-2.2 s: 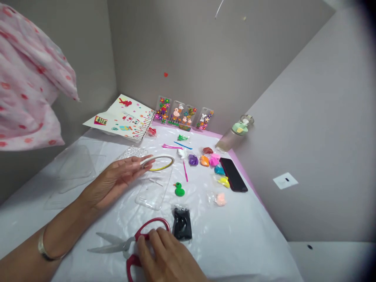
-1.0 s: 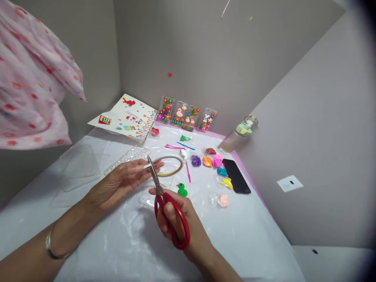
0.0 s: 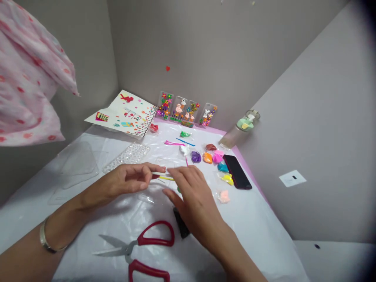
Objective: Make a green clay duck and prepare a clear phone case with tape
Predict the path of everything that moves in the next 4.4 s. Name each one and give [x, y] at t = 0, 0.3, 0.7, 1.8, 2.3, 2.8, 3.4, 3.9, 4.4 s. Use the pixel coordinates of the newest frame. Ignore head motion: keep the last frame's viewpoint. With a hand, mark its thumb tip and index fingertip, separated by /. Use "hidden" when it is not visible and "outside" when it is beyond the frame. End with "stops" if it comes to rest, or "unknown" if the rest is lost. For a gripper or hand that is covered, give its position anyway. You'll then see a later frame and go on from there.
roll of white tape: [166, 176] [197, 159] [203, 161] [200, 163] [199, 163] [192, 165] [169, 170] [85, 143] [85, 143]
clear phone case: [154, 191] [154, 191] [154, 191] [154, 191] [161, 185] [158, 188] [159, 191] [155, 185] [154, 179]
left hand: [151, 183]/[145, 189] [151, 172]/[147, 176] [153, 177]/[152, 181] [152, 179]/[150, 180] [152, 175]/[148, 175] [155, 171]/[153, 170] [165, 164]/[162, 177] [129, 169]/[126, 164] [141, 177]/[137, 178]
right hand: [167, 186]/[166, 173] [209, 153]/[202, 156] [217, 155]/[210, 156] [212, 157]/[204, 159] [211, 158]/[204, 159] [205, 160]/[197, 161] [185, 170]/[178, 174] [174, 168]/[169, 170] [172, 165]/[167, 166]

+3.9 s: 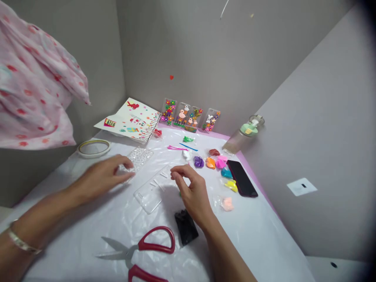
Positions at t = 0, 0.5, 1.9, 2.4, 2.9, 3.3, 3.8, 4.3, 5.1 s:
clear phone case: [156, 189] [155, 183] [169, 159] [165, 160] [168, 162] [160, 164] stops
left hand: [132, 173]/[130, 168] [143, 181]/[139, 182] [152, 168]/[153, 171] [155, 175]/[156, 176] [157, 172]/[158, 176] [151, 165]/[150, 172] [152, 167]/[153, 172] [152, 169]/[153, 174] [151, 166]/[151, 171]
right hand: [175, 173]/[170, 175] [173, 170]/[168, 170] [162, 171]/[159, 172] [164, 173]/[159, 174] [169, 175]/[166, 179] [178, 168]/[177, 173] [168, 172]/[163, 179] stops

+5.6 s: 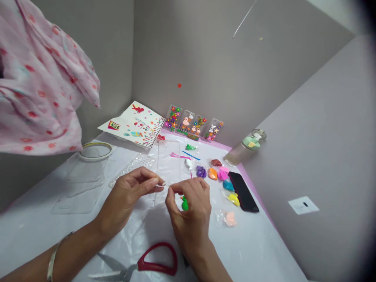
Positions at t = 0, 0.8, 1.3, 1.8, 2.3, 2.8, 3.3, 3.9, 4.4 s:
clear phone case: [167, 172] [168, 173] [167, 173] [175, 175] [174, 176] [174, 179] [172, 183] [172, 188] [163, 199]
left hand: [160, 178]/[159, 184] [161, 180]/[160, 184] [156, 173]/[154, 179] [167, 187]/[166, 189] [164, 186]/[163, 192] [165, 187]/[164, 195] [164, 187]/[165, 195] [166, 185]/[162, 194] [163, 182]/[160, 189]
right hand: [175, 187]/[172, 196] [171, 188]/[167, 194] [183, 181]/[187, 172] [169, 185]/[179, 166] [169, 185]/[174, 172] [166, 186]/[172, 174] [167, 186]/[171, 172] [165, 189]/[168, 179] [164, 188]/[164, 191]

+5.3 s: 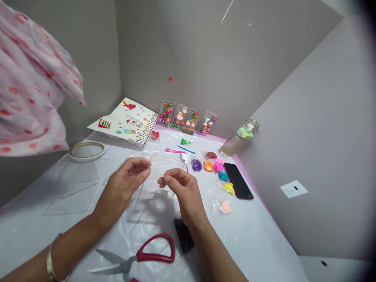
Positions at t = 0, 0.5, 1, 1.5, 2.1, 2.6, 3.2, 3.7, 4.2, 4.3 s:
left hand: [148, 170]/[148, 165] [156, 178]/[154, 179] [154, 177]/[154, 179] [153, 178]/[154, 179] [152, 177]/[154, 179] [150, 177]/[152, 182] [152, 177]/[149, 182] [150, 176]/[149, 178] [155, 178]/[151, 167] [157, 181]/[152, 168]
right hand: [163, 176]/[163, 179] [159, 178]/[155, 182] [160, 180]/[155, 185] [159, 180]/[155, 183] [159, 180]/[153, 182] [156, 180]/[153, 183] [159, 178]/[156, 182] [161, 177]/[157, 181] [155, 183]/[154, 183] [155, 184]/[157, 186]

